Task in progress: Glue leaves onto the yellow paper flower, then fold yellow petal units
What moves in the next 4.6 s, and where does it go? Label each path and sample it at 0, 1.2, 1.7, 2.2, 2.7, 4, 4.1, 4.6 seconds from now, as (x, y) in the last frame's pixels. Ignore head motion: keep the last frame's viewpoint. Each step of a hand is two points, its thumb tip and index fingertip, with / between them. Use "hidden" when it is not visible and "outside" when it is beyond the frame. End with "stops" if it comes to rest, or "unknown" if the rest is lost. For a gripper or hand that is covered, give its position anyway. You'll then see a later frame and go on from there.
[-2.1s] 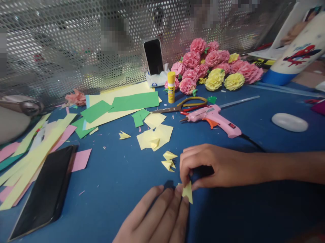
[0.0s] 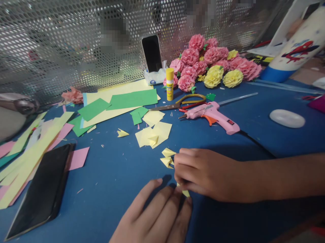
folded yellow paper petal: (185, 192) (181, 185) (182, 185) (167, 173) (149, 158) (146, 157) stops
yellow paper square: (160, 134) (160, 134) (160, 134) (160, 134) (160, 134) (180, 184) (181, 185) (185, 187)
folded yellow paper petal: (167, 162) (167, 162) (167, 162) (167, 162) (156, 152) stops
left hand: (184, 216)/(190, 202) (178, 203)/(191, 197) (183, 212)/(189, 199) (173, 204)/(176, 183) (151, 170)/(156, 169) (167, 175)/(172, 188) (168, 176)/(172, 184) (171, 200)/(181, 191)
right hand: (178, 187)/(182, 187) (195, 194)/(195, 192) (194, 183)/(187, 184) (196, 179)/(187, 179) (196, 186)/(190, 185) (188, 181)/(193, 173) (187, 178)/(192, 175) (201, 191)/(193, 185)

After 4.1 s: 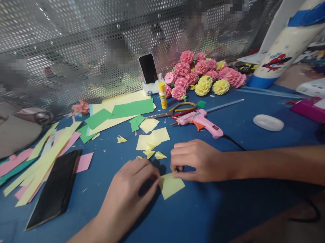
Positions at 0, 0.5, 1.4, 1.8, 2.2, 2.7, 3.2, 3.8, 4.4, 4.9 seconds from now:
left hand: (157, 175)/(160, 183) (158, 196)/(168, 189) (157, 200)/(169, 193) (161, 193)/(165, 194) (156, 197)/(168, 187) (151, 197)/(162, 190) (155, 201)/(172, 186) (154, 196)/(167, 184) (164, 206)/(173, 190) (164, 207)/(174, 190)
right hand: (172, 177)/(179, 175) (181, 187)/(178, 184) (184, 199)/(178, 185) (176, 209)/(160, 187) (176, 181)/(171, 179) (175, 201)/(177, 178) (170, 177)/(177, 179) (174, 171)/(177, 172) (181, 171)/(177, 174) (182, 174)/(179, 177)

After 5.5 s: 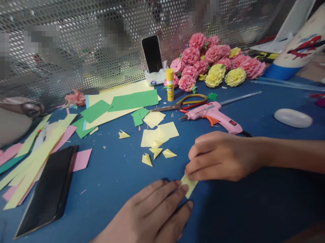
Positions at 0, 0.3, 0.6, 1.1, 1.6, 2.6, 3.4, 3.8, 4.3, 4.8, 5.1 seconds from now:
yellow paper square: (189, 185) (189, 185) (189, 183) (191, 181) (190, 182) (190, 177) (189, 176) (184, 179) (195, 188) (188, 195) (188, 193)
left hand: (180, 223)/(191, 204) (181, 226)/(194, 209) (182, 223)/(192, 207) (188, 228)/(194, 193) (187, 227)/(193, 198) (167, 205)/(184, 187) (169, 210)/(189, 191) (162, 193)/(178, 184) (176, 220)/(187, 202) (189, 227)/(199, 216) (183, 233)/(193, 220)
right hand: (202, 178)/(194, 180) (199, 182)/(188, 182) (200, 177)/(194, 173) (204, 171)/(205, 174) (196, 195)/(189, 170) (196, 166)/(186, 171) (191, 174)/(195, 173) (193, 182)/(196, 183) (199, 188)/(181, 180) (201, 198)/(204, 193) (192, 186)/(201, 190)

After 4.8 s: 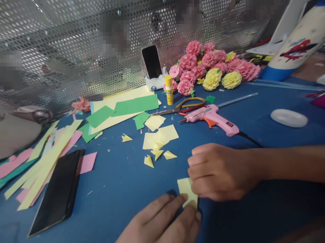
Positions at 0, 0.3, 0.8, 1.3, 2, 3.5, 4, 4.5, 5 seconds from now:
yellow paper square: (188, 194) (187, 192) (186, 194) (186, 195) (185, 194) (186, 188) (187, 190) (187, 193) (187, 205)
left hand: (189, 223)/(199, 214) (182, 228)/(193, 218) (183, 230)/(189, 225) (180, 229)/(187, 223) (182, 212)/(187, 211) (175, 220)/(191, 211) unknown
right hand: (199, 195)/(203, 192) (192, 185)/(200, 189) (183, 183)/(191, 184) (181, 182)/(188, 183) (182, 181)/(187, 182) (198, 199)/(202, 202) unknown

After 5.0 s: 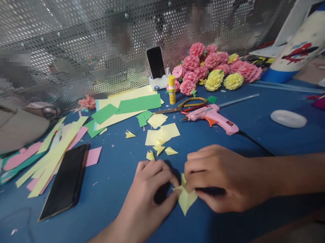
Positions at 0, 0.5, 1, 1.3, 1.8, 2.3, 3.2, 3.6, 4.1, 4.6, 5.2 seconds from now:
yellow paper square: (186, 196) (181, 185) (181, 182) (181, 182) (181, 183) (181, 184) (181, 184) (181, 181) (178, 174) (180, 177) (181, 176)
left hand: (176, 185)/(178, 190) (170, 179)/(170, 190) (168, 177)/(168, 183) (163, 177)/(164, 183) (168, 175)/(171, 183) (168, 183)/(178, 181) (170, 188)/(179, 182) (157, 186)/(167, 186) (167, 198)/(181, 185) (172, 208)/(182, 196) (168, 196)/(180, 182)
right hand: (195, 190)/(193, 194) (186, 175)/(179, 169) (187, 173)/(188, 174) (186, 178)/(196, 179) (184, 170)/(184, 175) (190, 173)/(184, 175) (191, 178)/(187, 176) (195, 179)/(199, 173) (185, 171)/(192, 174) (182, 184)/(182, 171) (187, 181)/(187, 176)

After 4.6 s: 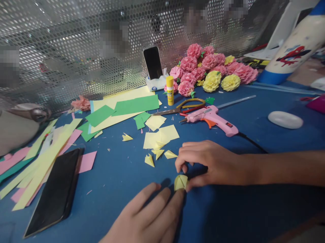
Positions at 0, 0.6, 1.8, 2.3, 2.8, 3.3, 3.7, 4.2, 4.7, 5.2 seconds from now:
yellow paper square: (181, 183) (182, 182) (183, 185) (184, 185) (182, 187) (181, 186) (186, 184) (180, 180) (180, 172) (181, 174)
left hand: (174, 219)/(184, 203) (170, 205)/(182, 188) (158, 194)/(183, 184) (164, 201)/(178, 189) (164, 206)/(175, 193) (159, 215)/(175, 200) (170, 213)/(184, 191) (163, 199)/(179, 186) (157, 195)/(177, 180) (161, 196)/(179, 182)
right hand: (184, 190)/(183, 177) (189, 188)/(188, 182) (184, 173)/(184, 176) (191, 174)/(188, 179) (194, 179)/(190, 183) (190, 196)/(188, 185) (195, 187)/(203, 184) (186, 174)/(192, 174) (185, 165)/(192, 167) (183, 168)/(195, 170)

